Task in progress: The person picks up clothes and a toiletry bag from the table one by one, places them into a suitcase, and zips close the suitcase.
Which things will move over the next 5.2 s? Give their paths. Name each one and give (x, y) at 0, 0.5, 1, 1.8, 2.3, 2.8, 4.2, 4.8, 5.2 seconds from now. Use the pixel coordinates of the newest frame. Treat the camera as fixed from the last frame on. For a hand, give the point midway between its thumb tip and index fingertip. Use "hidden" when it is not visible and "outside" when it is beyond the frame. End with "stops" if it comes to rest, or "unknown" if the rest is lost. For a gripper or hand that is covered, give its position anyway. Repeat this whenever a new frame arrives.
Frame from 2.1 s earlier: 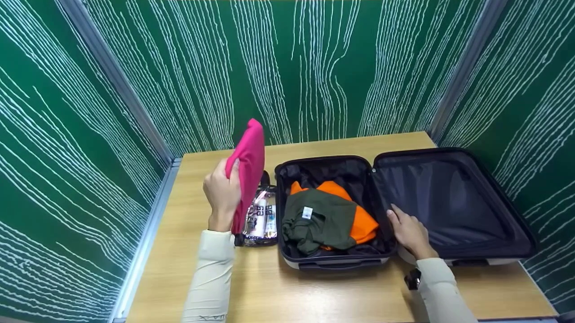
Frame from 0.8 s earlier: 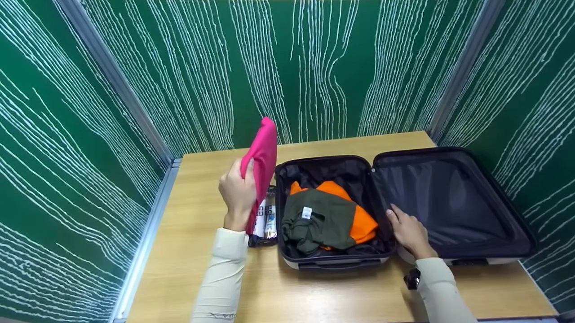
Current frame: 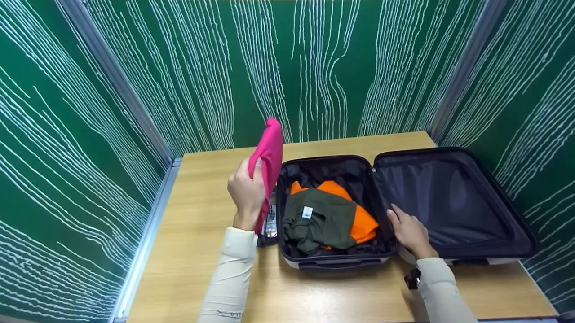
pink folded shirt: (270, 168) (274, 168) (277, 169) (282, 175) (287, 177) (292, 182) (324, 193) (333, 200) (331, 205)
left hand: (270, 162) (274, 161) (278, 161) (286, 157) (292, 158) (297, 162) (331, 174) (343, 180) (348, 188)

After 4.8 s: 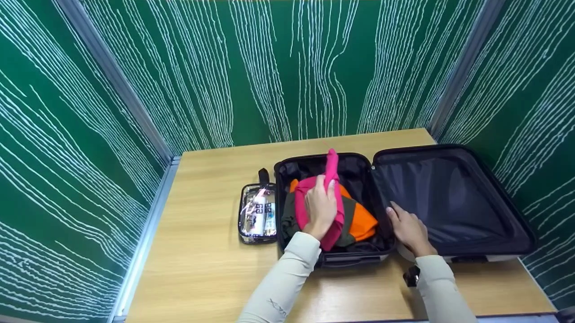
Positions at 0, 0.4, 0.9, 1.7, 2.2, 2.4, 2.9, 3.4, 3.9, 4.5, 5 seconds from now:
pink folded shirt: (332, 197) (331, 203) (330, 207) (338, 209) stops
left hand: (342, 178) (348, 185) (360, 196) (385, 224) (384, 231) (383, 235) (383, 238) (343, 190) (278, 182) (263, 213) (266, 223)

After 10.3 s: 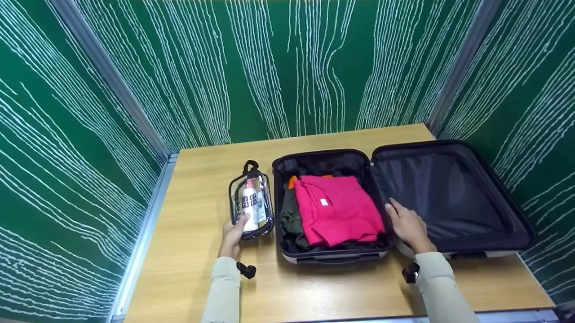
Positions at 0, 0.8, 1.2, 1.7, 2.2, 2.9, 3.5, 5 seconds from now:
clear toiletry bag with black trim: (252, 205) (249, 204) (248, 202) (251, 197) (254, 194) (258, 191) (261, 190) (271, 188)
left hand: (261, 213) (258, 214) (258, 211) (260, 206) (263, 203) (266, 201) (269, 199) (280, 195)

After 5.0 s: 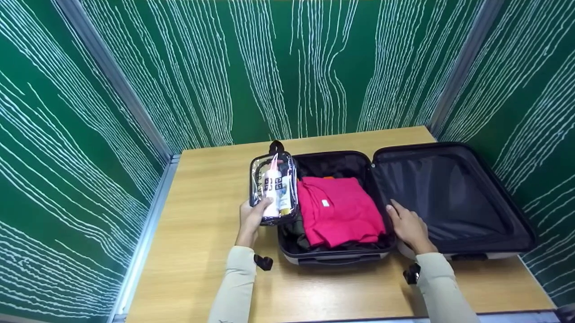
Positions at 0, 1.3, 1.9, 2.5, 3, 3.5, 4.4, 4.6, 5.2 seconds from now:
clear toiletry bag with black trim: (273, 188) (290, 189) (295, 191) (302, 192) (308, 195) (312, 198) (316, 201) stops
left hand: (282, 196) (296, 198) (301, 199) (307, 202) (313, 203) (317, 205) (322, 209) stops

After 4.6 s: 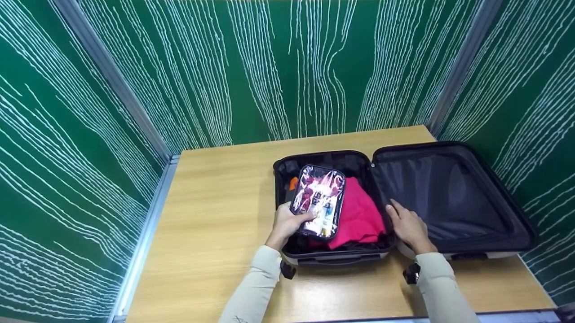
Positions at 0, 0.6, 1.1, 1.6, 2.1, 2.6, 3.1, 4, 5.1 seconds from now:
left hand: (322, 210) (323, 211) (322, 213) (321, 211) (318, 204) (324, 205) (323, 206) (297, 212) (295, 215)
right hand: (401, 200) (401, 199) (401, 200) (401, 199) (401, 199) (401, 199) (401, 199) (401, 199) (510, 239)

